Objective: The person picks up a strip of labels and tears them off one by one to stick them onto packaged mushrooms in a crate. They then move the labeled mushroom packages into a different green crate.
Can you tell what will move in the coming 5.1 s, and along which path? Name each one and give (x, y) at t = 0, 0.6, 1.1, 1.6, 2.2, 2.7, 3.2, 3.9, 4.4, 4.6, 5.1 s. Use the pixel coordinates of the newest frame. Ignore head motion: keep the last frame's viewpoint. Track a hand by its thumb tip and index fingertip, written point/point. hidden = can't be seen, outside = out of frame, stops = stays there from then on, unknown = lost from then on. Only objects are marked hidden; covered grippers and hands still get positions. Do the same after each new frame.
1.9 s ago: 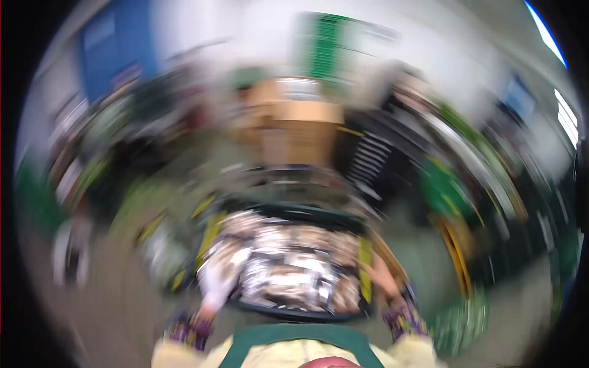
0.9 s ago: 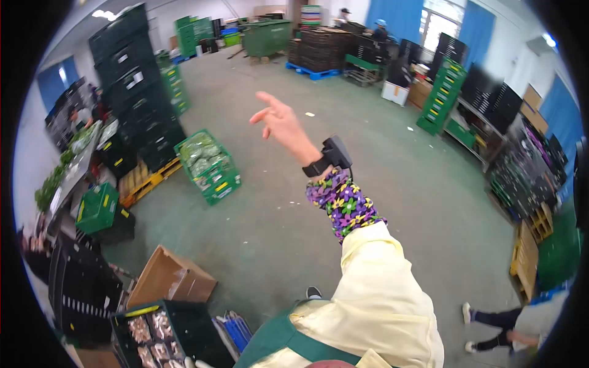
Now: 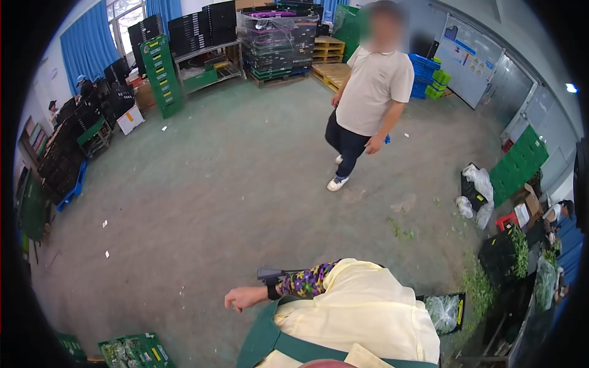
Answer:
left hand: (220, 366)/(214, 364) (213, 354)/(210, 350) (196, 347)/(196, 344) (185, 348)/(188, 346) unknown
right hand: (236, 304)/(230, 306) (238, 329)/(228, 329) (195, 307)/(193, 310) (194, 283)/(188, 285) (179, 295)/(181, 297) (184, 294)/(186, 296) (191, 293)/(192, 294) (188, 318)/(189, 320) (155, 336)/(156, 340) (148, 336)/(150, 338) (135, 357)/(137, 358)

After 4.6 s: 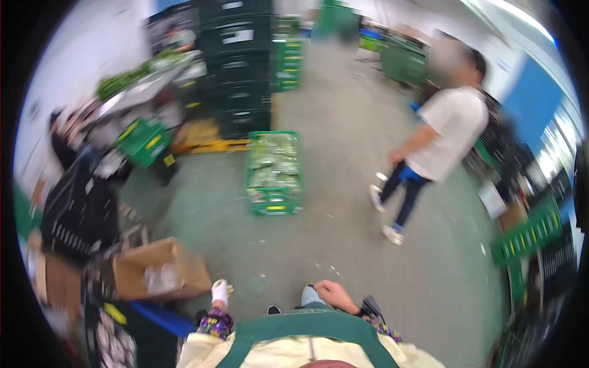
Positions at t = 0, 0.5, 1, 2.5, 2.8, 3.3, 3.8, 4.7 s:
long strip of printed labels: hidden hidden (139, 91) (139, 91) (139, 91) (139, 91) (139, 91) (128, 99)
left hand: (223, 280)/(223, 279) (219, 302)/(220, 302) (176, 251)/(178, 253) (130, 145)/(132, 148) (131, 130)/(132, 134) (132, 128)/(132, 132) (135, 131)/(136, 135) (122, 103)/(125, 104)
right hand: (318, 289)/(314, 286) (288, 233)/(286, 234) (204, 179)/(204, 180) (159, 81)/(159, 81) (157, 81)/(157, 81) (155, 81)/(154, 80) (154, 83)/(153, 81) (131, 93)/(131, 94)

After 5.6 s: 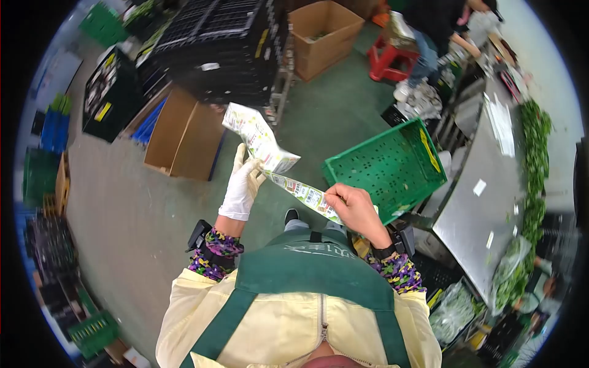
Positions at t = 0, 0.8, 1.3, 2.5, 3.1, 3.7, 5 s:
long strip of printed labels: (271, 170) (240, 133) (170, 159) (92, 174) (98, 187) (96, 184) (46, 189)
left hand: (255, 160)/(246, 143) (174, 219)/(168, 170) (102, 227)/(88, 210) (85, 318)/(82, 315) (74, 193)/(82, 187) (76, 185)/(78, 179) (41, 189)/(46, 179)
right hand: (328, 198)/(330, 199) (331, 67)/(285, 64) (304, 53)/(274, 39) (121, 92)/(117, 91) (75, 186)/(79, 188) (82, 188)/(85, 190) (58, 187)/(60, 187)

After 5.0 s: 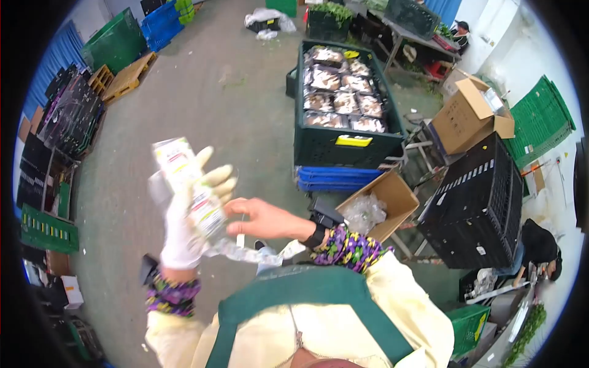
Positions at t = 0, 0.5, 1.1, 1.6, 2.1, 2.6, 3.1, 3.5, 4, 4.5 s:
long strip of printed labels: (198, 198) (171, 167) (276, 126) (235, 103) (260, 110) (258, 85) (286, 69) (295, 76) (294, 77) (300, 80)
left hand: (172, 176)/(196, 152) (125, 118)/(139, 109) (229, 194)/(233, 187) (215, 49)/(233, 54) (250, 97)/(259, 102) (257, 98)/(259, 104) (285, 74)/(288, 76) (293, 78)/(296, 79) (290, 78)/(294, 75) (299, 88)/(301, 82)
right hand: (234, 216)/(230, 208) (253, 207)/(255, 207) (289, 86)/(276, 90) (261, 168)/(268, 172) (285, 51)/(277, 54) (257, 65)/(259, 61) (297, 57)/(301, 55) (298, 72)/(300, 65) (309, 68)/(310, 67) (311, 70)/(314, 66)

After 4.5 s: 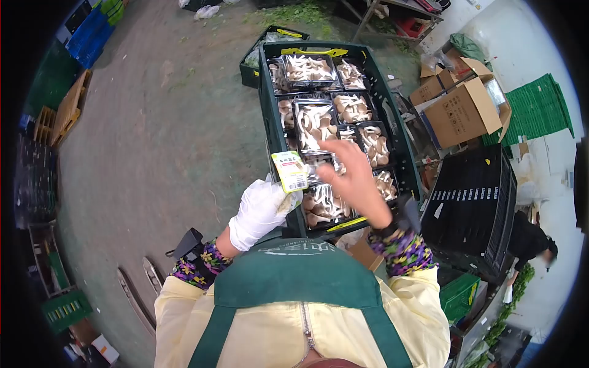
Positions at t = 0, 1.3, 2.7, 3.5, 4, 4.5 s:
long strip of printed labels: (291, 182) (277, 177) (238, 87) (276, 54) (283, 74) (292, 95)
wrapped tray of mushrooms: (316, 126) (316, 126) (314, 128) (308, 60) stops
green and white sticker label: (290, 170) (315, 121) (316, 127) (311, 59) stops
green and white sticker label: hidden (280, 169) (352, 58) stops
left hand: (294, 199)/(295, 189) (277, 162)/(272, 169) (240, 83)/(244, 88) (277, 53)/(279, 59) (300, 51)/(309, 55) (295, 97)/(300, 101)
right hand: (311, 175)/(315, 163) (286, 158)/(293, 156) (334, 143)/(341, 149) (306, 75)/(309, 86) (273, 88)/(276, 96) (305, 95)/(308, 100)

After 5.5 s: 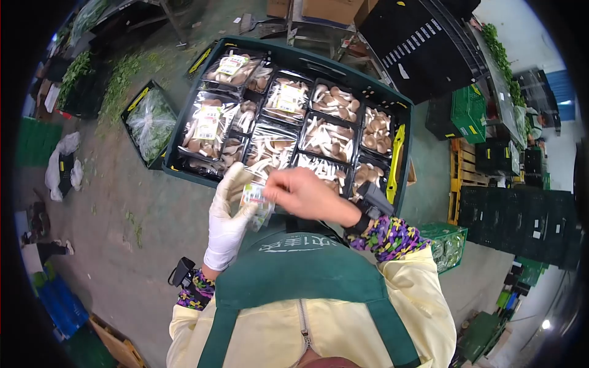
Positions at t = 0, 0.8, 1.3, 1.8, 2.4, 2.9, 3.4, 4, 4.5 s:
long strip of printed labels: (257, 204) (244, 211) (294, 205) (288, 202) (301, 240) (336, 231) (339, 239) (325, 227) (315, 226)
green and white sticker label: (253, 194) (267, 156) stops
green and white sticker label: hidden hidden (302, 191) (367, 112) (340, 102) (349, 111) stops
green and white sticker label: hidden hidden hidden hidden hidden (333, 221) (341, 235) (347, 139) hidden
left hand: (252, 192)/(246, 179) (246, 216)/(246, 211) (294, 203)/(292, 194) (294, 208)/(292, 204) (308, 241)/(305, 235) (335, 231)/(329, 222) (334, 231)/(333, 226) (330, 231)/(325, 226) (322, 230)/(319, 228)
right hand: (266, 190)/(273, 189) (263, 174)/(266, 154) (317, 169)/(318, 164) (361, 100)/(361, 94) (339, 109)/(332, 94) (351, 217)/(350, 210) (346, 215)/(346, 213) (339, 137)/(337, 122) (332, 165)/(321, 144)

